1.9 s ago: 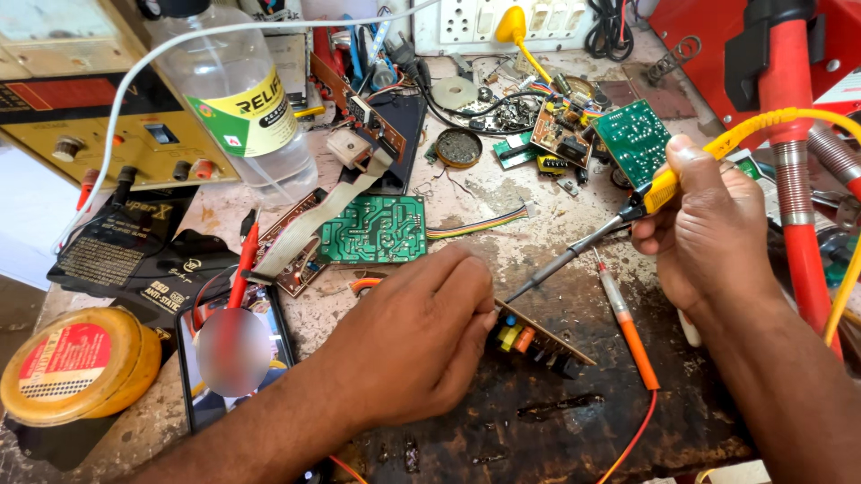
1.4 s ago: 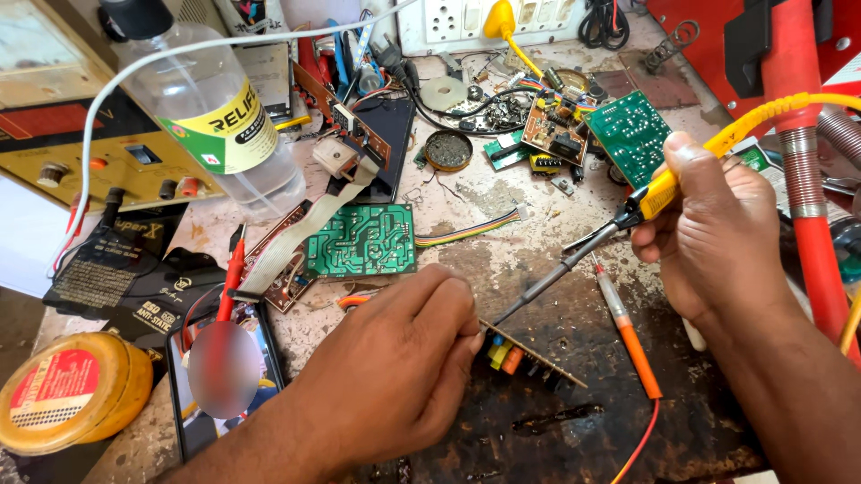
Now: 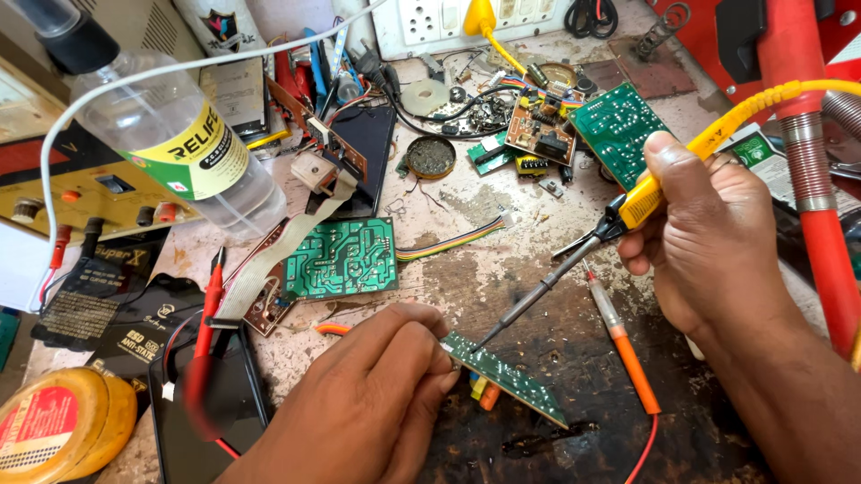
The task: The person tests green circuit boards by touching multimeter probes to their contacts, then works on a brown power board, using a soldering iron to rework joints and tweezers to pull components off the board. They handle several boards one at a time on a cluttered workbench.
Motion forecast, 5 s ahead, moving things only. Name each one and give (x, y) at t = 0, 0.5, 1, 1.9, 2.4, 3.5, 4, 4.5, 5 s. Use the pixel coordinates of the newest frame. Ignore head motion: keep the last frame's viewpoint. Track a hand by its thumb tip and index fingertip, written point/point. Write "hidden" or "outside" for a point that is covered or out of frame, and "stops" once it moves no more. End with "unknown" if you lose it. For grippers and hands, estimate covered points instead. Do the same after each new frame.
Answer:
yellow soldering iron: (640, 204) (636, 207) (646, 207) (671, 211) (673, 216) (677, 217) (681, 216) (681, 214) (689, 212)
left hand: (442, 381)/(432, 368) (442, 384)/(432, 371) (441, 385)/(431, 372) (456, 392)/(443, 376) (457, 392)/(441, 379) (459, 396)/(440, 381) (461, 392)/(442, 378) stops
right hand: (660, 143)/(649, 181) (657, 147)/(645, 183) (674, 144)/(665, 175) (710, 139)/(689, 184) (715, 142)/(694, 189) (724, 146)/(702, 191) (730, 152)/(707, 182) (721, 149)/(707, 185) (733, 150)/(709, 184)

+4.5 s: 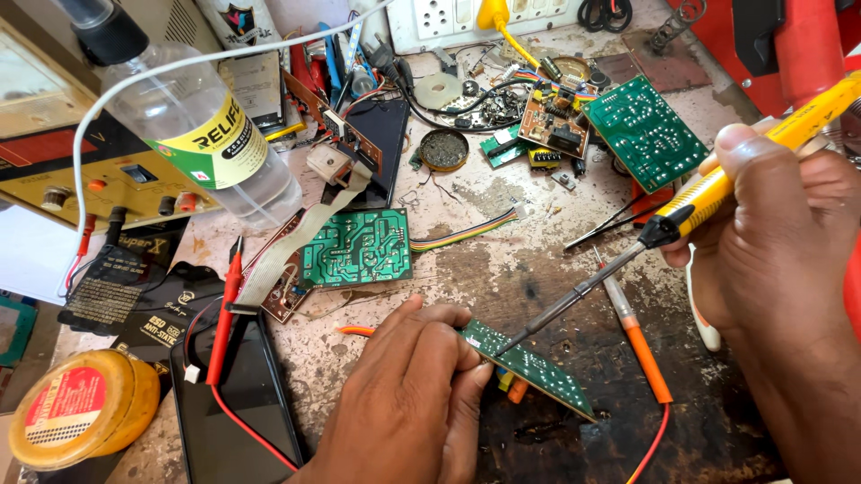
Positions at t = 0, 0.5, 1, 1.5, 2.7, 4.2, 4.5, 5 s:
yellow soldering iron: (694, 206) (703, 204) (699, 205) (699, 205) (721, 190) (613, 347) (622, 328) (630, 305)
brown power board with green underside: (527, 368) (528, 369) (526, 369) (527, 369) (527, 368) (510, 358) (512, 339) (520, 339)
left hand: (480, 373)/(463, 359) (477, 376)/(462, 365) (477, 376)/(462, 365) (477, 376)/(462, 365) (479, 377)/(461, 363) (470, 343)/(451, 333) (471, 331)/(453, 310) (466, 338)/(480, 314)
right hand: (736, 141)/(721, 177) (748, 142)/(723, 176) (751, 140)/(725, 178) (752, 138)/(723, 183) (798, 129)/(754, 169) (548, 403)/(598, 374) (551, 376)/(611, 344) (571, 357)/(634, 320)

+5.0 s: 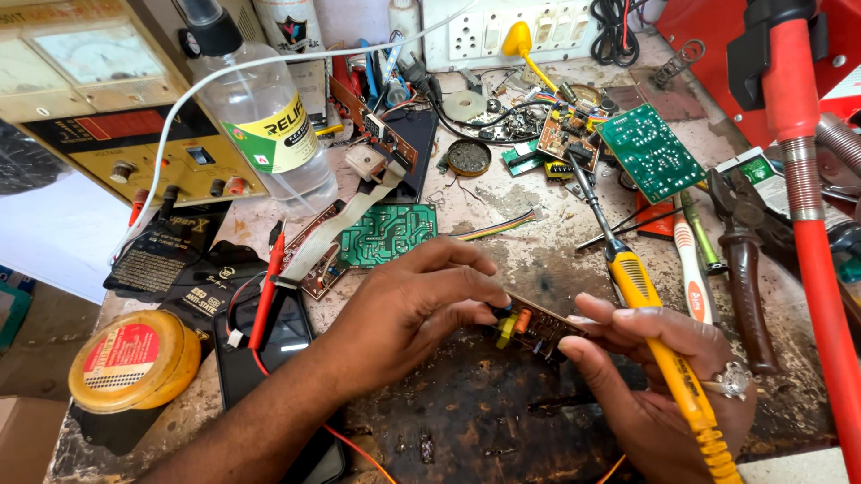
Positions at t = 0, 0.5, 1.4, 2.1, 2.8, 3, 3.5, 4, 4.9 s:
yellow soldering iron: (636, 286) (637, 284) (632, 286) outside (759, 45) (748, 54) stops
brown power board with green underside: (533, 325) (530, 328) (527, 327) (513, 319) (510, 307) (504, 301) (500, 311) stops
black tweezers: (632, 222) (632, 222) (632, 222) (632, 222) (632, 222) (632, 222) (698, 164) (590, 210) (614, 239)
left hand: (486, 320)/(500, 299) (496, 321)/(503, 302) (499, 325)/(499, 311) (492, 315)/(500, 282) (484, 330)/(500, 264) (482, 313)/(497, 255) (483, 313)/(486, 276) stops
right hand: (576, 346)/(635, 313) (582, 345)/(638, 310) (577, 346)/(630, 313) outside (736, 71)/(764, 45) (684, 174)/(703, 150) (665, 188)/(669, 167) (604, 198)/(602, 169) (571, 269)/(611, 218)

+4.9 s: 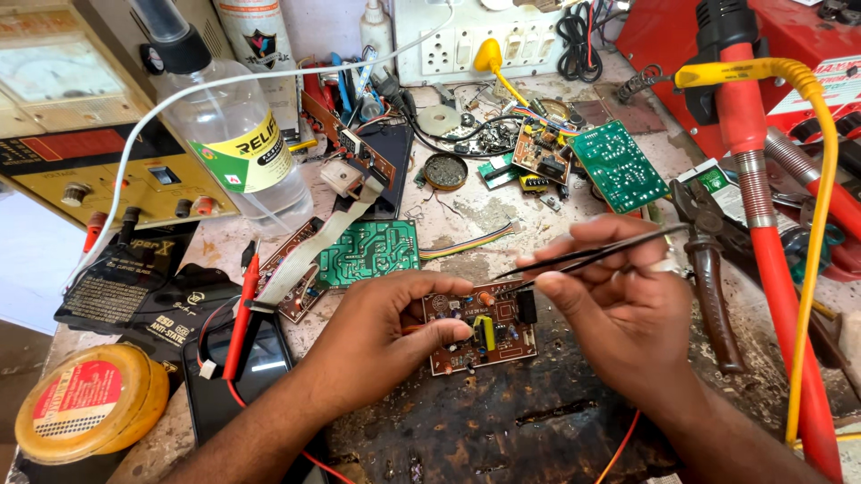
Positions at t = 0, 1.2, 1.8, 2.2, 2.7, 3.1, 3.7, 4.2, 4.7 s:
black tweezers: (592, 251) (570, 327) (569, 322) (563, 333) (555, 341) (559, 337) (583, 304) (594, 290) (586, 336)
right hand: (550, 281)/(586, 230) (523, 326)/(562, 310) (518, 321)/(555, 303) (513, 328)/(555, 314) (510, 332)/(546, 327) (513, 331)/(554, 320) (534, 305)/(584, 280) (550, 299)/(597, 269) (520, 330)/(569, 306)

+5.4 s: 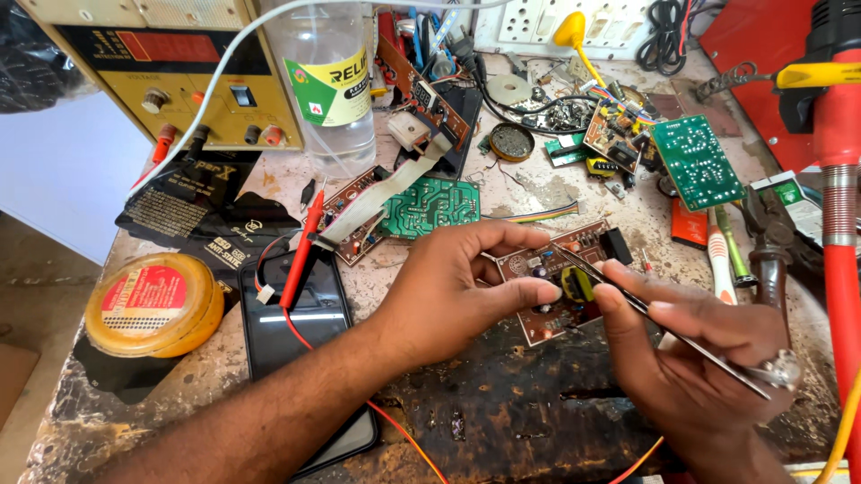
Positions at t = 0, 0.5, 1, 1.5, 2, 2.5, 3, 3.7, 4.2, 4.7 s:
brown power board with green underside: (565, 282) (575, 269) (573, 267) (563, 246) (558, 229) (557, 210) (539, 232) (553, 235) stops
black tweezers: (659, 323) (695, 302) (685, 302) (715, 319) (633, 309) (628, 292) (685, 290) (662, 318) (651, 333) (649, 337)
left hand: (547, 299)/(543, 246) (553, 302)/(553, 222) (553, 296)/(558, 231) (547, 280)/(542, 235) (539, 277)/(536, 229) (536, 273)/(536, 233) (528, 268)/(516, 230) (529, 261)/(519, 238) (524, 263)/(516, 237) (522, 259)/(515, 235)
right hand: (606, 302)/(681, 296) (654, 282)/(726, 289) (646, 285)/(716, 289) (672, 299)/(753, 312) (561, 290)/(566, 268) (555, 259)/(557, 246) (671, 258)/(627, 273) (638, 298)/(650, 292) (618, 303)/(641, 308) (615, 303)/(642, 312)

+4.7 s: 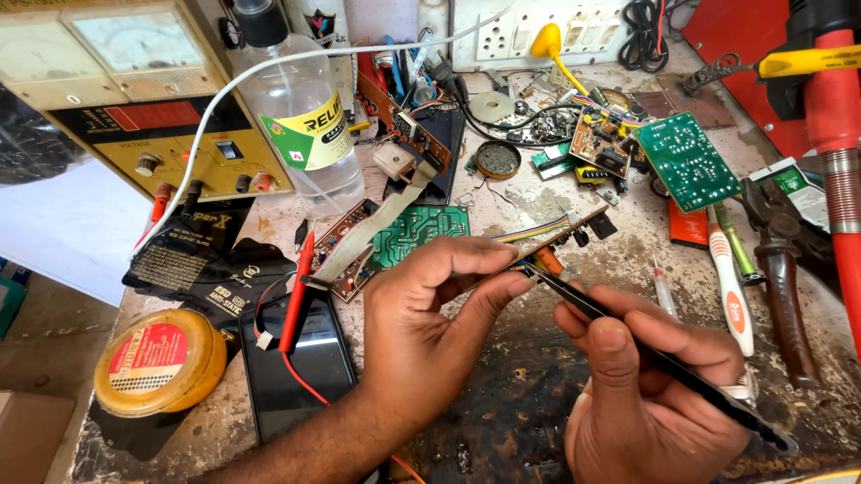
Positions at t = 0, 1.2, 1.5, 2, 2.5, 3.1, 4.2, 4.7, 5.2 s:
brown power board with green underside: (541, 253) (537, 259) (537, 261) (537, 264) (528, 284) (528, 287) (530, 292) (529, 296) (539, 305)
black tweezers: (651, 352) (666, 349) (677, 348) (672, 323) (662, 310) (661, 305) (646, 249) (667, 274) (692, 343)
left hand: (513, 282)/(503, 259) (518, 282)/(501, 263) (521, 285)/(504, 270) (522, 287)/(507, 272) (524, 301)/(521, 273) (521, 301)/(518, 276) (524, 307)/(522, 281) (528, 305)/(523, 279) (520, 299)/(532, 279)
right hand: (612, 320)/(642, 325) (599, 313)/(638, 311) (602, 313)/(632, 307) (608, 307)/(645, 295) (606, 301)/(632, 290) (603, 294)/(622, 289) (612, 258)/(623, 241) (628, 270)/(647, 254) (627, 330)/(637, 313)

